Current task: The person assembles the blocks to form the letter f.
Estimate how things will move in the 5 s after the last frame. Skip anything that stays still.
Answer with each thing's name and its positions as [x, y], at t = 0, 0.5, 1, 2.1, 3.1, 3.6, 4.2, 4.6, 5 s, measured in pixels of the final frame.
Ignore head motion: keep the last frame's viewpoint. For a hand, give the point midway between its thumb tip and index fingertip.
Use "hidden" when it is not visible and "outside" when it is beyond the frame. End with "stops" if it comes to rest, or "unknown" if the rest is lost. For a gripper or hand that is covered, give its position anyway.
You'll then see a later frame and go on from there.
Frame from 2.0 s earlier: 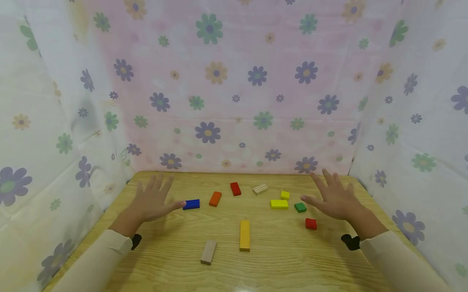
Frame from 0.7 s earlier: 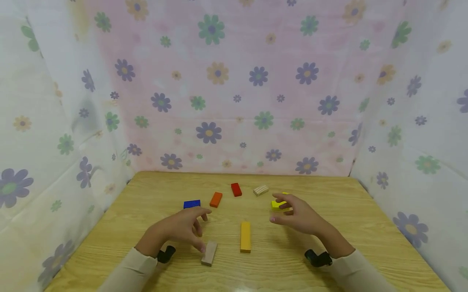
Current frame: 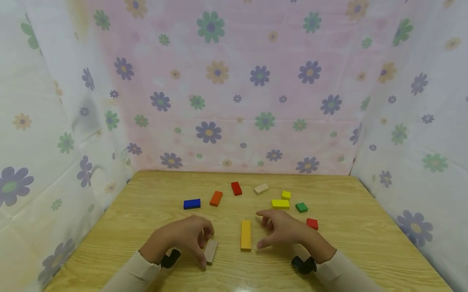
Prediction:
plain beige wooden block: [211, 252] [210, 252] [213, 251] [230, 255] [240, 258] stops
left hand: [214, 252] [211, 256] [212, 255] [231, 258] [241, 264] [242, 265] stops
right hand: [260, 229] [255, 233] [252, 236] [252, 231] [249, 231] stops

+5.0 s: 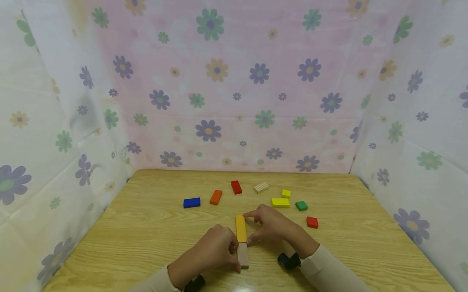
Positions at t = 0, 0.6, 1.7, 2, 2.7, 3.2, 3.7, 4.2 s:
plain beige wooden block: [243, 255] [243, 255] [243, 256] [243, 255] [243, 255] [244, 259] [244, 261] [244, 266]
left hand: [243, 265] [244, 264] [243, 265] [243, 265] [243, 264] [244, 265] [244, 268] [237, 248]

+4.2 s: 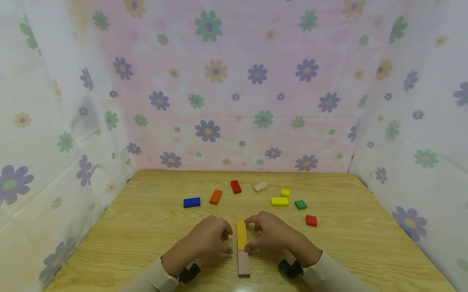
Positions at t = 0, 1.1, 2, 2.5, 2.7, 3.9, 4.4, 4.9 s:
orange block: [216, 196] [216, 196] [216, 197] [217, 197] [218, 198] [234, 204] [237, 208] [239, 210]
left hand: [237, 246] [221, 195] [219, 197] [219, 198] [220, 198] [236, 205] [240, 209] [241, 212]

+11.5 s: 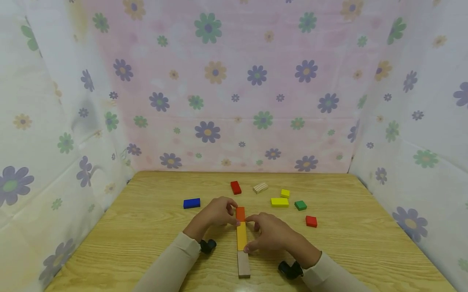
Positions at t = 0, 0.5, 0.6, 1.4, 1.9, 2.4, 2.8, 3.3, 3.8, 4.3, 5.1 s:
right hand: [248, 235] [248, 235] [248, 235] [248, 230] [258, 213] [269, 200] [278, 195] [287, 198] [287, 202] stops

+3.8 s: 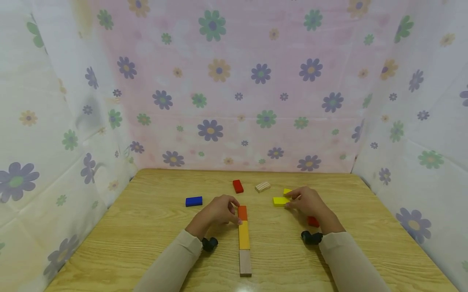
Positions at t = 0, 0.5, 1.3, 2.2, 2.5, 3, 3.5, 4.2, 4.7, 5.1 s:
bright yellow rectangular block: [282, 202] [282, 201] [279, 200] [268, 203] [264, 206] [259, 209] [257, 210] stops
right hand: [290, 202] [290, 202] [287, 201] [277, 203] [273, 206] [268, 209] [266, 211] stops

